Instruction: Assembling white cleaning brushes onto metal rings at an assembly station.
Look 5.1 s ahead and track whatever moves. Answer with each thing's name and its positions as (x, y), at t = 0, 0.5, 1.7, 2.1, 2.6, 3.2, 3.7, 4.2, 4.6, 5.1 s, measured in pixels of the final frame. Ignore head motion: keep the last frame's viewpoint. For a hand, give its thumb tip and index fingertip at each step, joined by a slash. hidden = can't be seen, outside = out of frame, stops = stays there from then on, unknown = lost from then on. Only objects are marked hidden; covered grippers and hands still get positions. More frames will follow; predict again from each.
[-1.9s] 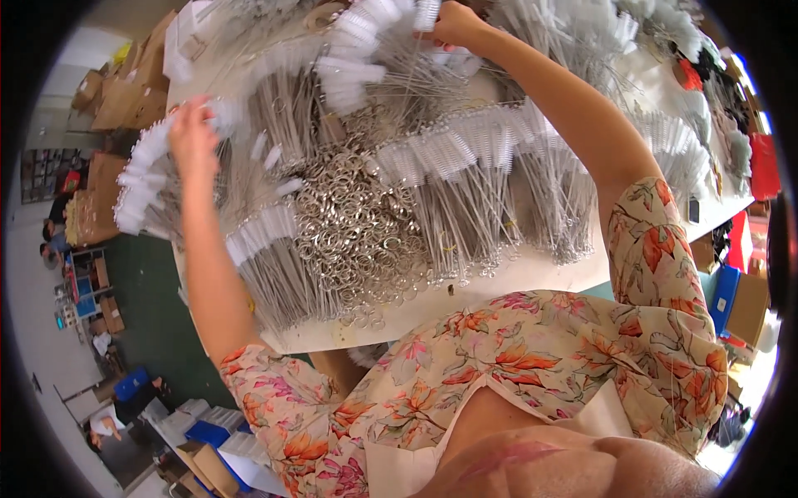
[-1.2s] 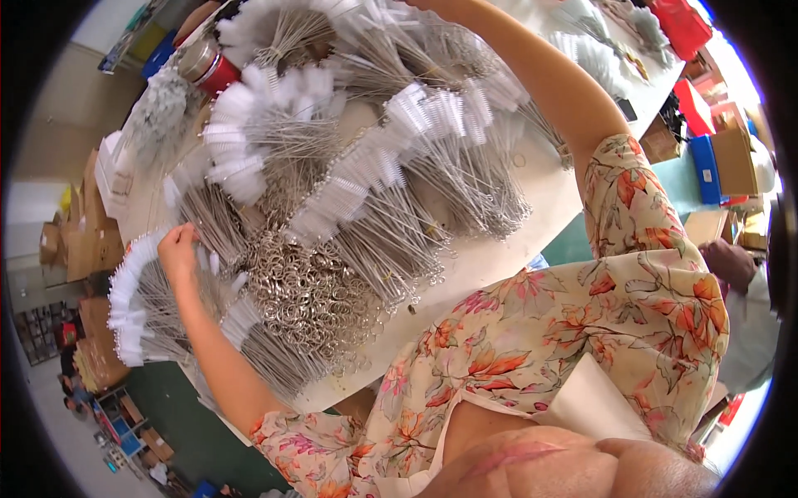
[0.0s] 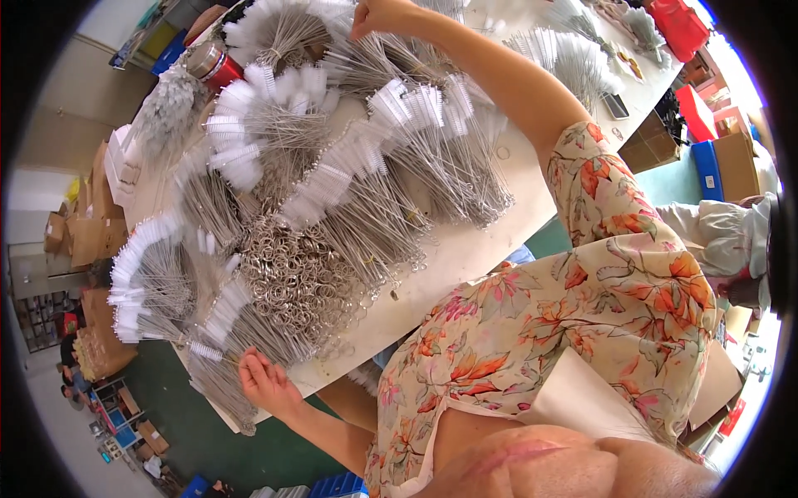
bunch of white wire cleaning brushes: hidden hidden (398, 284) (484, 153) (491, 180) (459, 206) (425, 233) (392, 278) (345, 296) (339, 300)
metal ring: hidden hidden hidden hidden hidden (343, 292) (349, 317) (339, 314) (335, 311) (326, 311)
left hand: (246, 358)/(249, 348) (251, 363)/(258, 348) (378, 261)/(372, 258) (404, 284)/(396, 274) (364, 290)/(360, 282) (333, 283)/(329, 278) (346, 321)/(336, 302) (346, 318)/(327, 305) (337, 311)/(320, 297) (323, 313)/(315, 294)
right hand: (356, 29)/(361, 23) outside (354, 215)/(343, 229) (441, 229)/(442, 225) (425, 261)/(429, 254) (351, 295)/(351, 291) (385, 315)/(367, 319) (357, 316)/(352, 312) (344, 309)/(344, 306) (342, 311)/(339, 309)

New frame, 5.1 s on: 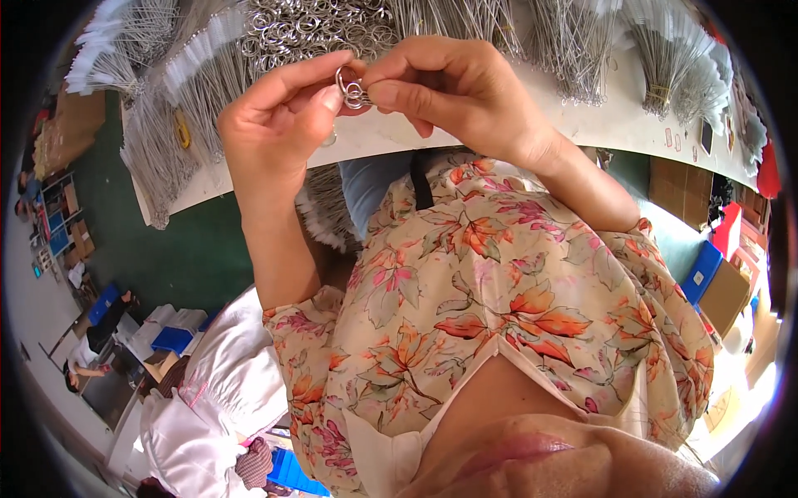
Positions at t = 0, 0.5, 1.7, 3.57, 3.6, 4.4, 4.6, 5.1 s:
bunch of white wire cleaning brushes: (364, 95) (528, 99) (479, 114) stops
metal ring: (348, 85) (346, 92) (390, 136) stops
bunch of white wire cleaning brushes: hidden hidden hidden (720, 85) (720, 85) (517, 90) (559, 102) (628, 130)
left hand: (334, 92)/(339, 57) (335, 93)/(341, 60) (117, 143)/(116, 143) (209, 36)/(239, 19) (236, 23)/(266, 7) (460, 73)/(471, 36) (480, 111)/outside (412, 115)/(391, 96)
right hand: (378, 95)/(369, 96) (380, 84)/(365, 75) outside unknown

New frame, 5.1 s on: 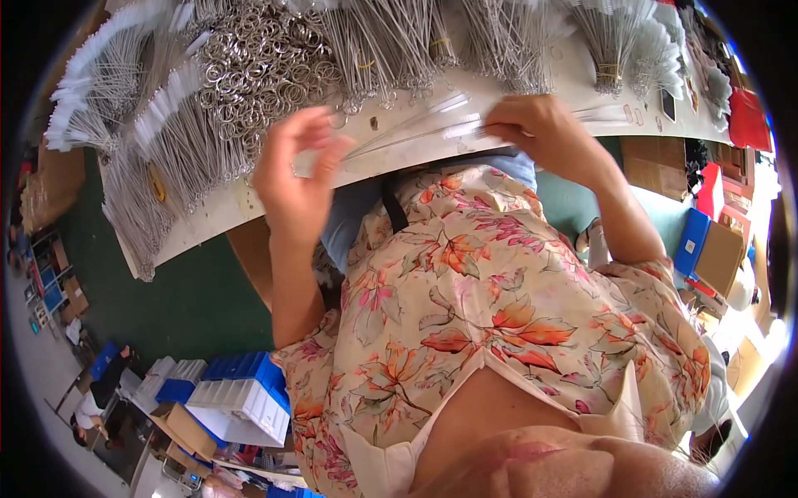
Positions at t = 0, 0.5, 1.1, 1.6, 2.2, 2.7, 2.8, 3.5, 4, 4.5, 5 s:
bunch of white wire cleaning brushes: (411, 128) (337, 145) (364, 129) (356, 127) (343, 123) (344, 128) (337, 128) (326, 116) (315, 105) (375, 67) (219, 179)
metal ring: (339, 162) (317, 138) (350, 118) (350, 96) (318, 103) (296, 53) (284, 55) (241, 86) (222, 136) (212, 158) (173, 209)
bunch of white wire cleaning brushes: (586, 115) (477, 118) (443, 151) (357, 112) (351, 106) (378, 103) (377, 91) (338, 108) (319, 106) (377, 69) (233, 171)
left hand: (357, 144)/(334, 128) (314, 144)/(317, 141) (339, 136)/(342, 101) (322, 109)/(314, 51) (283, 90)/(305, 82) (271, 69)/(281, 44) (260, 61)/(271, 37) (242, 81)/(249, 62) (230, 112)/(235, 90) (243, 164)/(207, 121) (216, 196)/(158, 175)
right hand: (501, 131)/(497, 130) (372, 156)/(366, 148) (392, 135)/(383, 147) (371, 102)/(359, 96) (367, 108)/(352, 107) (349, 64)/(338, 61) (374, 117)/(362, 101) (340, 237)/(332, 236) (295, 156)/(284, 112) (296, 174)/(254, 138) (245, 160)/(197, 141)

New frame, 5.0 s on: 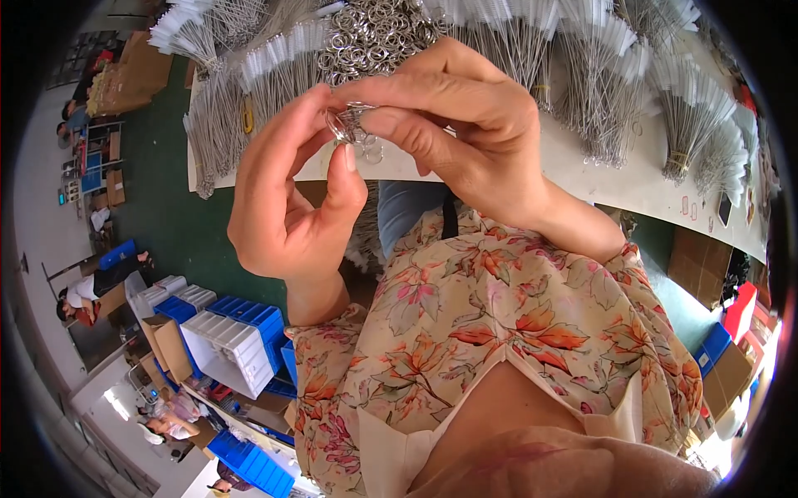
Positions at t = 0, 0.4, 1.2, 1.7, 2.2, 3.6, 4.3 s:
bunch of white wire cleaning brushes: (368, 124) (441, 133) (452, 138) (460, 124) (405, 151) (362, 210) (318, 265)
metal ring: (337, 126) (343, 128) (355, 127) (366, 108) (391, 129) (321, 150) hidden
bunch of white wire cleaning brushes: (368, 124) (441, 133) (452, 138) (460, 124) (405, 151) (366, 209) (318, 265)
left hand: (342, 138)/(304, 101) (351, 136)/(309, 96) (357, 133)/(329, 93) (369, 110)/(346, 74) (371, 125)/(372, 106) (277, 160)/(305, 142) (347, 220)/(347, 221)
right hand: (381, 121)/(353, 91) (376, 135)/(361, 117) (391, 134)/(370, 122) (399, 112)/(389, 98) (408, 135)/(397, 120) (351, 179)/(343, 160) (411, 200)/(411, 193)

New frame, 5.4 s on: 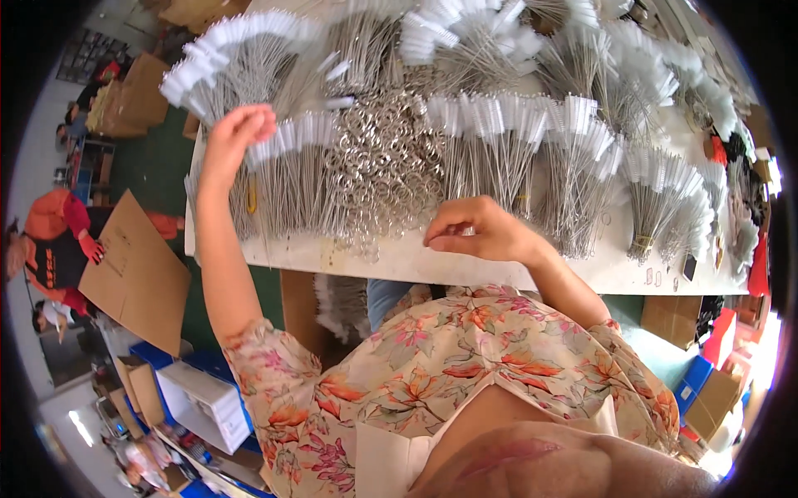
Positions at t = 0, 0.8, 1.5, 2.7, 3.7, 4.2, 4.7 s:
bunch of white wire cleaning brushes: hidden (508, 15) outside hidden (608, 35) (572, 34) (421, 80)
left hand: (260, 119)/(270, 114) (274, 48)/(271, 49) (331, 36)/(328, 40) (224, 163)/(233, 151) (275, 219)/(287, 208) (279, 247)/(293, 237) (439, 146)/(446, 127)
right hand: (439, 248)/(432, 243) (490, 30)/(494, 40) (493, 29)/(491, 24) (649, 27)/(646, 27) (616, 56)/(612, 53) (573, 60)/(581, 61) (512, 62)/(478, 77)

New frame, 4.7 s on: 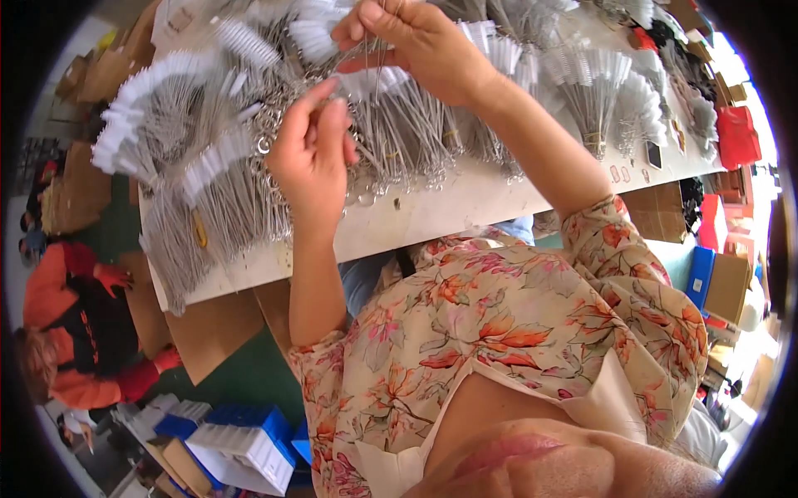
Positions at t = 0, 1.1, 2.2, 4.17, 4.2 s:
bunch of white wire cleaning brushes: (293, 56) (361, 61) (361, 209) (500, 172) (493, 177)
left hand: (331, 107)/(334, 89) (369, 95)/(366, 108) (366, 157)/(353, 145) (336, 199)/(333, 194) (336, 196)/(332, 190)
right hand: (367, 6)/(345, 33) (377, 65)/(361, 76) (380, 115)/(361, 131) (446, 193)/(448, 194) (435, 195)/(435, 194)

